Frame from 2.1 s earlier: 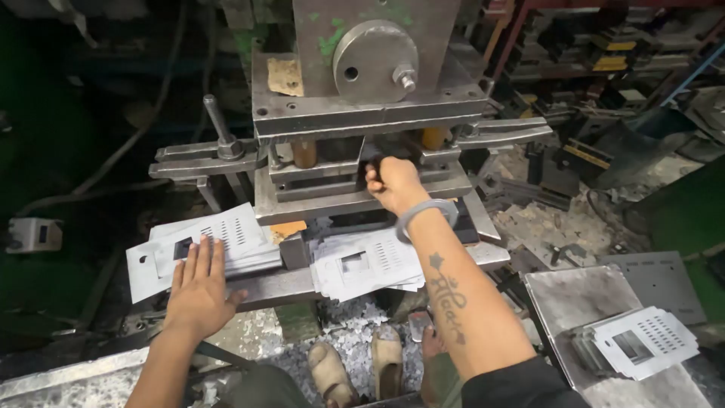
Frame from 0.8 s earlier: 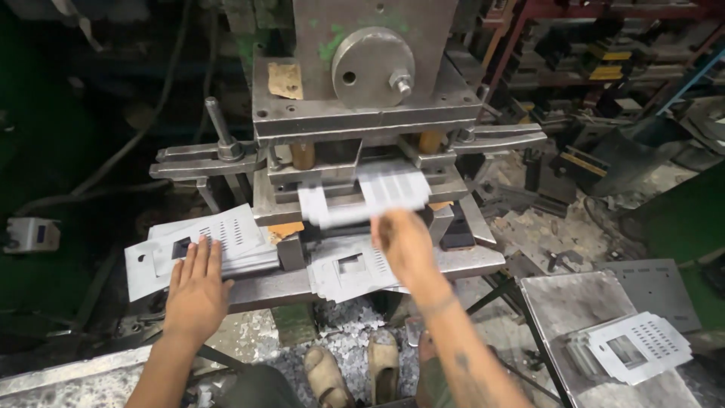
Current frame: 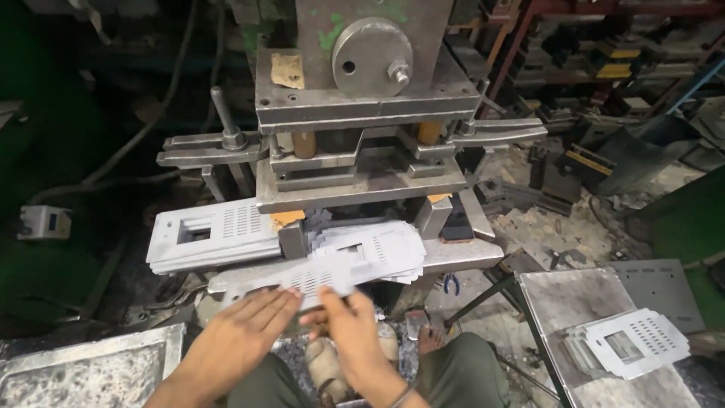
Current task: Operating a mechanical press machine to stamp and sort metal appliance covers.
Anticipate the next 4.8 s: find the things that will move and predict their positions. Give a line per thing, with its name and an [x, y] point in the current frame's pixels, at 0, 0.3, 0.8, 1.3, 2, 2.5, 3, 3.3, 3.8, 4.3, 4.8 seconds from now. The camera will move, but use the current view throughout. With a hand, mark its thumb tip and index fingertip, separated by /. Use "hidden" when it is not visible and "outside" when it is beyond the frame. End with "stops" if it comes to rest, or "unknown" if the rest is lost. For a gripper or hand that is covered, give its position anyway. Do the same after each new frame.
slotted metal cover plate: [289, 286] [365, 200] [370, 156] [376, 154] [374, 158] [364, 194] [365, 247] stops
slotted metal cover plate: [213, 231] [213, 231] [213, 231] [213, 231] [213, 231] [213, 231] [207, 259] [284, 292] [370, 163] [372, 152] [374, 156]
left hand: [270, 331]/[294, 294] [240, 277]/[213, 232] [240, 288]/[210, 238] [242, 288]/[211, 238] [239, 288]/[210, 238] [218, 267]/[206, 242] [198, 295]/[194, 272] [281, 342]/[284, 315] [234, 273]/[208, 239] [229, 287]/[202, 238] [230, 283]/[203, 238]
right hand: [323, 291]/[317, 292] [409, 214]/[399, 208] [373, 168]/[365, 172] [378, 169]/[368, 162] [380, 171]/[370, 163] [386, 219]/[386, 221] [374, 299]/[366, 312] [318, 314]/[308, 306] [390, 178]/[391, 174] [380, 163]/[369, 163] [378, 168]/[369, 161]

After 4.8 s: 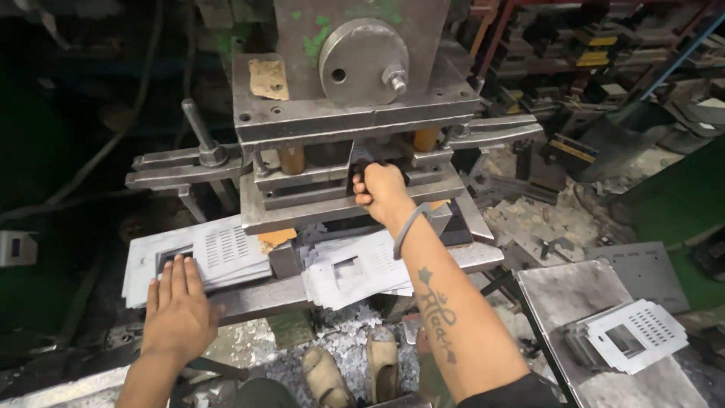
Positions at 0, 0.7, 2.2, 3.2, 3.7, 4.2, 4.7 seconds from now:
slotted metal cover plate: [362, 162] [362, 166] [362, 266] [362, 266] [362, 266] [362, 266] hidden
slotted metal cover plate: [193, 255] [192, 258] [362, 212] [364, 163] [364, 163] [367, 167] [363, 262]
slotted metal cover plate: hidden hidden [186, 264] [186, 264] [186, 264] [186, 264] [150, 321]
left hand: [217, 308]/[183, 263] [188, 297]/[180, 279] [243, 284]/[214, 250] [222, 306]/[198, 254] [218, 299]/[197, 253] [210, 295]/[199, 257] [146, 345]/[175, 293]
right hand: [368, 176]/[358, 170] [365, 169]/[360, 167] [391, 222]/[382, 214] [375, 174]/[363, 171] [373, 173]/[361, 174] [375, 171]/[368, 168] [394, 287]/[383, 305]

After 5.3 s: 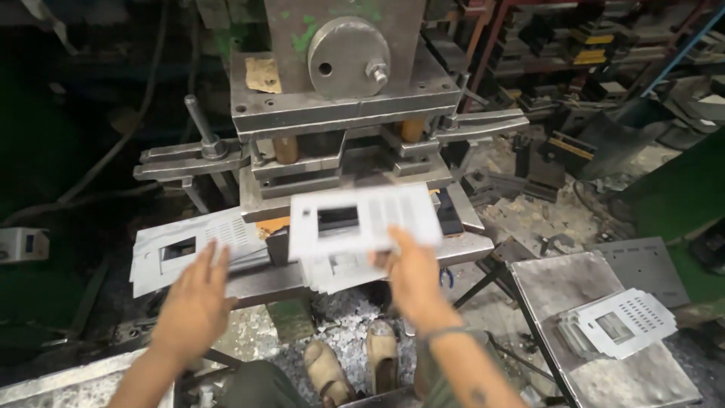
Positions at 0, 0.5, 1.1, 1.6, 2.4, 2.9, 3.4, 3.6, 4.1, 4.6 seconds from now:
slotted metal cover plate: [364, 221] [358, 160] [352, 151] [352, 151] [341, 190] [350, 256] stops
slotted metal cover plate: [197, 246] [197, 246] [197, 246] [197, 246] [197, 246] [186, 282] [329, 273] [353, 207] [352, 176] [352, 155]
left hand: [230, 299]/[223, 247] [212, 310]/[196, 252] [206, 311]/[194, 254] [212, 310]/[195, 253] [205, 300]/[191, 255] [172, 328]/[177, 267] [258, 335]/[242, 285] [223, 302]/[189, 254] [213, 306]/[182, 254] [209, 310]/[182, 256]
right hand: [391, 231]/[389, 222] [348, 189]/[343, 183] [371, 170]/[361, 162] [362, 171]/[349, 167] [369, 196]/[368, 201] [360, 309]/[351, 316] [354, 285]/[354, 265] [374, 211]/[367, 207] [382, 177]/[375, 175] [354, 171]/[345, 170]

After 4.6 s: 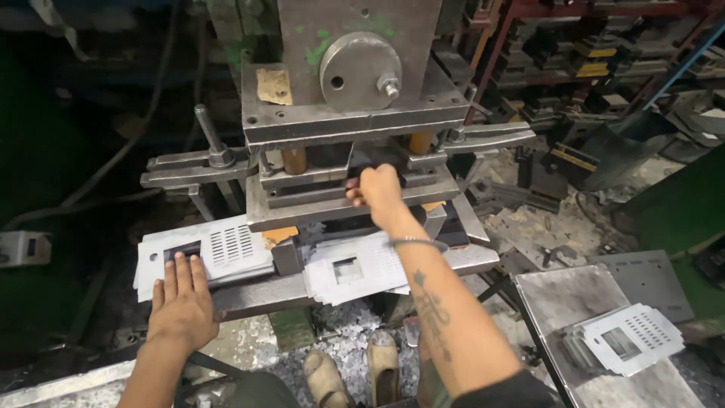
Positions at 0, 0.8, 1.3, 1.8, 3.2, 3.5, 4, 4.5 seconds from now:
slotted metal cover plate: [362, 163] [362, 165] [359, 167] [357, 264] stops
slotted metal cover plate: [203, 250] [203, 250] [203, 250] [196, 258] [364, 167] stops
left hand: [215, 314]/[189, 260] [212, 313]/[188, 261] [199, 313]/[186, 262] [185, 299]/[191, 267] [223, 297]/[199, 256] [218, 299]/[196, 257] [217, 297]/[197, 257] [201, 292]/[197, 257]
right hand: [365, 180]/[356, 178] [367, 178]/[359, 173] [370, 178]/[360, 168] [382, 285]/[371, 300] [367, 178]/[356, 182] [373, 177]/[362, 172] [369, 176]/[361, 175] [371, 174]/[356, 172]

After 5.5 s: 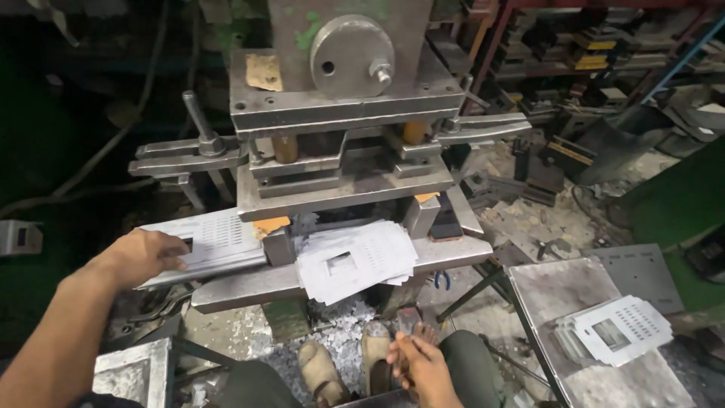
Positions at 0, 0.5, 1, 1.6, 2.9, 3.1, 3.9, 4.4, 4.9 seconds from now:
slotted metal cover plate: [199, 241] [221, 319] [351, 198] [358, 149] [360, 156] [357, 157] [356, 255] stops
slotted metal cover plate: hidden [200, 238] [200, 238] [200, 238] [200, 238] [198, 237] [260, 339] [327, 255] [358, 147]
left hand: [179, 266]/[181, 255] [203, 352]/[202, 350] [221, 248]/[214, 234] [227, 292]/[195, 241] [215, 281]/[194, 239] [181, 269]/[190, 240] [238, 385]/[257, 346] [293, 301]/[299, 267] [232, 294]/[203, 237]
right hand: [403, 337]/[394, 348] [331, 375]/[316, 377] [368, 205]/[362, 204] [367, 151]/[358, 152] [363, 159]/[355, 156] [362, 167]/[359, 171] [301, 366]/[291, 347] [364, 269]/[362, 273] [360, 182]/[353, 173]

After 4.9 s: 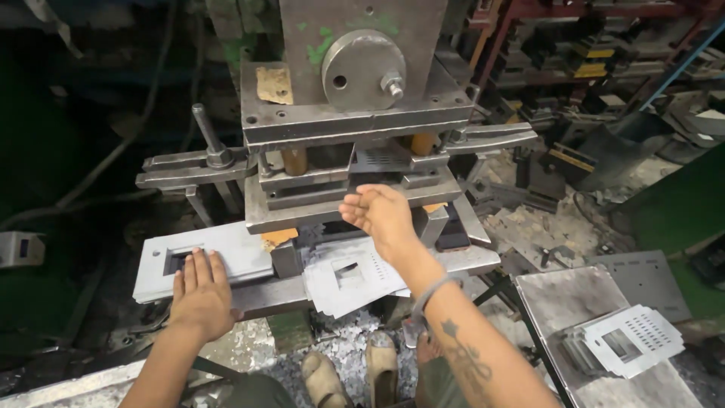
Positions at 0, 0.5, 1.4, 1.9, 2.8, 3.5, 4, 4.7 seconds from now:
slotted metal cover plate: [365, 163] [369, 165] [364, 169] [363, 266] stops
slotted metal cover plate: [203, 257] [203, 257] [203, 257] [206, 255] [367, 212] [363, 165] stops
left hand: [237, 312]/[208, 254] [235, 313]/[210, 256] [216, 305]/[209, 256] [188, 289]/[195, 258] [242, 290]/[219, 255] [219, 308]/[191, 257] [219, 309]/[190, 258] [213, 304]/[189, 259]
right hand: [367, 199]/[360, 189] [378, 178]/[371, 168] [374, 178]/[363, 168] [391, 286]/[381, 298] [387, 217]/[385, 221] [369, 175]/[357, 177] [376, 181]/[365, 172] [368, 177]/[358, 177]

